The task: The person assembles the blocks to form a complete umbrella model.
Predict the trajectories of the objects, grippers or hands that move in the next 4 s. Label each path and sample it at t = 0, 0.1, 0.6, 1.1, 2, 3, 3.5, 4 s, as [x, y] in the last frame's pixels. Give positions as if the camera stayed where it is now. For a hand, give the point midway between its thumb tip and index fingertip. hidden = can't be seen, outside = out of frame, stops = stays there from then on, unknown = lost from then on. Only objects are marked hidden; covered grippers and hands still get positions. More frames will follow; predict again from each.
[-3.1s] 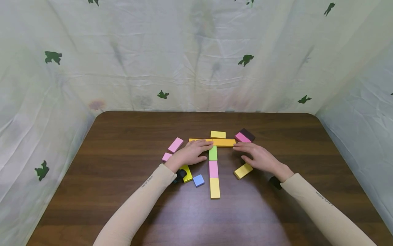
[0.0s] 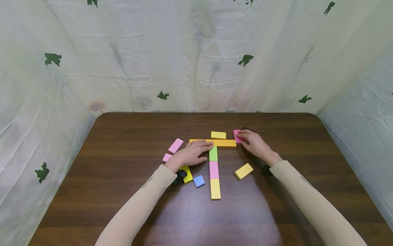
dark brown block: [246, 129] [246, 129] [246, 129] [247, 131] [248, 131] [239, 126] [234, 124] [232, 124]
right hand: [233, 139] [233, 139] [233, 139] [241, 133] [245, 133] [236, 127] [231, 125] [228, 125]

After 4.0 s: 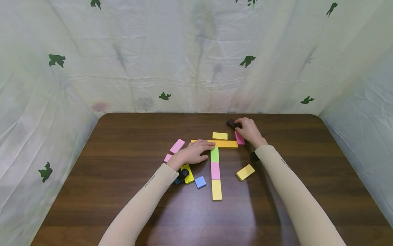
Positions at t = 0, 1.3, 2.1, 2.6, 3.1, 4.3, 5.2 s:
pale yellow block: [220, 136] [220, 136] [220, 136] [220, 136] [220, 136] [219, 132] [220, 120]
right hand: [230, 126] [233, 128] [232, 128] [224, 134] [222, 136] [217, 132] [219, 121]

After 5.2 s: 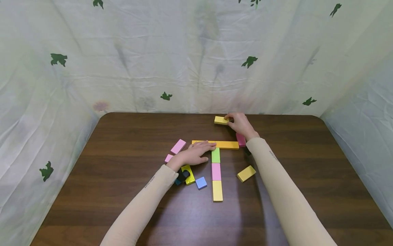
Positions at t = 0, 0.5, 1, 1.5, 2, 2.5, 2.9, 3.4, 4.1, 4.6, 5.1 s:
right hand: [220, 121] [219, 123] [221, 124] [224, 124] [224, 123] [227, 123] [227, 123] [225, 123] [233, 124] [234, 127] [233, 131]

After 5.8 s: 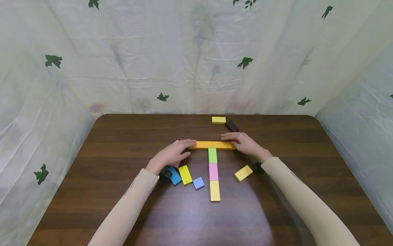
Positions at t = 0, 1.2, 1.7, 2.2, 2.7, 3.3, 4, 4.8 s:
light pink block: hidden [176, 148] [176, 147] [175, 146] [176, 143] [186, 133] [194, 126] [202, 123]
left hand: [188, 149] [174, 148] [171, 147] [170, 146] [171, 144] [181, 134] [189, 124] [197, 122]
right hand: [221, 140] [211, 148] stops

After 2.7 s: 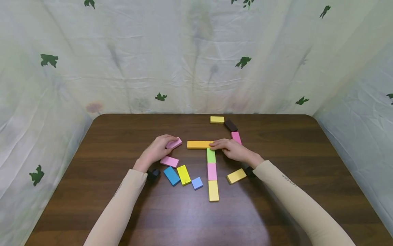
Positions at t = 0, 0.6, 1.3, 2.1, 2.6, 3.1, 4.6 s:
light pink block: [174, 143] [184, 133] [192, 125] [200, 122] [201, 123] [202, 122] [205, 120]
left hand: [169, 144] [179, 134] [187, 124] [196, 122] [196, 127] stops

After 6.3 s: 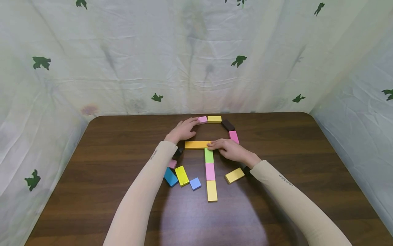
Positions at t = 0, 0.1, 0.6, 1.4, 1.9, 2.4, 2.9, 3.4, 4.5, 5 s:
light pink block: [172, 163] [172, 163] [172, 163] [172, 163] [172, 163] [172, 163] [172, 163] [168, 164] [171, 148] [177, 138]
left hand: [193, 126] [192, 127] [199, 126] [201, 126] [179, 127] [168, 142] [164, 162] [163, 163] [165, 148] [172, 138]

